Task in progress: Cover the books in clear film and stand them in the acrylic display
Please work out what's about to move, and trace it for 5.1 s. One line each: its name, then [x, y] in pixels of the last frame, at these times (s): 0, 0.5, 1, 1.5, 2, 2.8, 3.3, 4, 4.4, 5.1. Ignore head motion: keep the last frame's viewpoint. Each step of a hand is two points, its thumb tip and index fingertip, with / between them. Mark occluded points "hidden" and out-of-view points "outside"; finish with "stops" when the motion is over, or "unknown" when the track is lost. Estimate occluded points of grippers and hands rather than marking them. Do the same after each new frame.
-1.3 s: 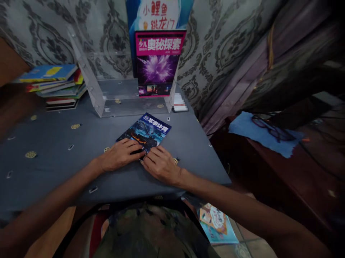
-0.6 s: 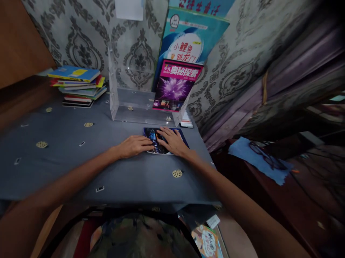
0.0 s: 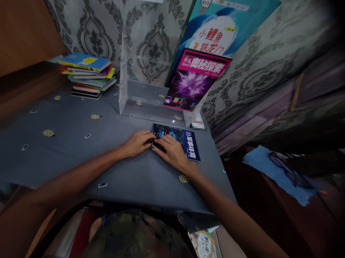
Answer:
left hand: [151, 142]/[157, 140] [152, 146]/[157, 144] [152, 147]/[155, 144] [152, 149]/[156, 144] [153, 148]/[156, 144] [153, 149]/[156, 145] [152, 146]/[156, 146] [158, 132]/[158, 131] [155, 153]/[148, 152] [166, 162]/[159, 157]
right hand: [152, 148]/[152, 143] [153, 148]/[152, 145] [154, 149]/[151, 147] [154, 149]/[151, 148] [155, 149]/[151, 150] [155, 148]/[151, 149] [153, 152]/[150, 151] [153, 161]/[149, 157] [178, 180]/[173, 176] [190, 167]/[185, 164]

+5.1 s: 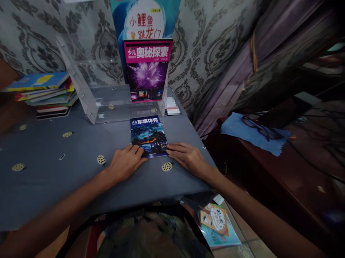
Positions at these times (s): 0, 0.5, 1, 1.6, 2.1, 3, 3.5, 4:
left hand: [146, 158]/[140, 155] [140, 157]/[151, 151] [157, 160]/[164, 154] [164, 133]/[164, 126] [165, 130]/[164, 121] [152, 153]/[154, 137] [151, 151]/[150, 136] [139, 136]/[138, 129]
right hand: [170, 155]/[165, 154] [171, 159]/[167, 156] [173, 160]/[168, 157] [173, 160]/[169, 157] [173, 160]/[169, 157] [149, 145]/[144, 135] [150, 137]/[149, 128] [150, 139]/[150, 128]

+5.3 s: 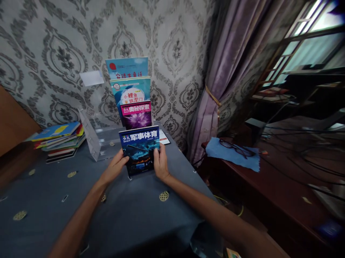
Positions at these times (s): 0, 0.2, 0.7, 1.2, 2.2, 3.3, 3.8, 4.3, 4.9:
dark blue book with white title: [140, 151] [140, 156] [137, 157] [133, 158] [137, 163] [140, 130] [135, 118] stops
left hand: [131, 157]/[134, 151] [127, 162]/[131, 155] [127, 166]/[129, 160] [121, 164]/[121, 168] [126, 158]/[129, 162] [126, 129]/[128, 129] [124, 125]/[126, 121] [126, 123]/[124, 120] [126, 122]/[124, 123]
right hand: [156, 149]/[154, 143] [153, 154]/[152, 146] [152, 158]/[150, 147] [149, 161]/[146, 152] [152, 160]/[148, 150] [150, 127]/[145, 127] [149, 120]/[147, 121] [150, 123]/[150, 116] [151, 120]/[149, 115]

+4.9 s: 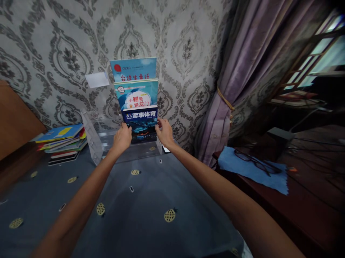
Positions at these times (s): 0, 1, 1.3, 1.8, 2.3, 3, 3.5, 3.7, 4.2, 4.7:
left hand: [130, 128]/[127, 128] [130, 128]/[128, 128] [130, 129]/[128, 129] [130, 130]/[128, 131] [130, 131]/[128, 131] [129, 133]/[128, 133] [82, 147]/[86, 145] [68, 143]/[64, 141] [78, 136]/[74, 135] [64, 145]/[63, 143]
right hand: [157, 126]/[154, 120] [157, 124]/[154, 124] [157, 125]/[154, 123] [157, 127]/[154, 124] [157, 128]/[155, 125] [157, 130]/[155, 126] [147, 153]/[146, 148] [140, 167]/[137, 165] [139, 169]/[136, 171] [138, 169]/[135, 171]

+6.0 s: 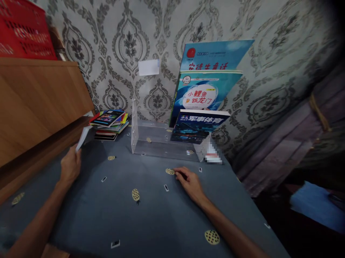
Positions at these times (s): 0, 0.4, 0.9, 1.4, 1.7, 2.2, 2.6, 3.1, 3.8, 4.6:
light blue book with yellow patch: [84, 138] [100, 156] [100, 160] [111, 177] [120, 191] [155, 199] [178, 203] [178, 202] [171, 200] [172, 198]
left hand: [79, 149]/[80, 143] [96, 159]/[97, 155] [98, 146]/[96, 143] unknown
right hand: [176, 172]/[171, 172] [176, 172]/[170, 172] [176, 173]/[170, 171] [176, 174]/[170, 171] [176, 174]/[170, 171] [179, 173]/[173, 169] [177, 178]/[171, 174] [180, 177]/[176, 169] [195, 170]/[188, 167] [193, 171]/[196, 182]

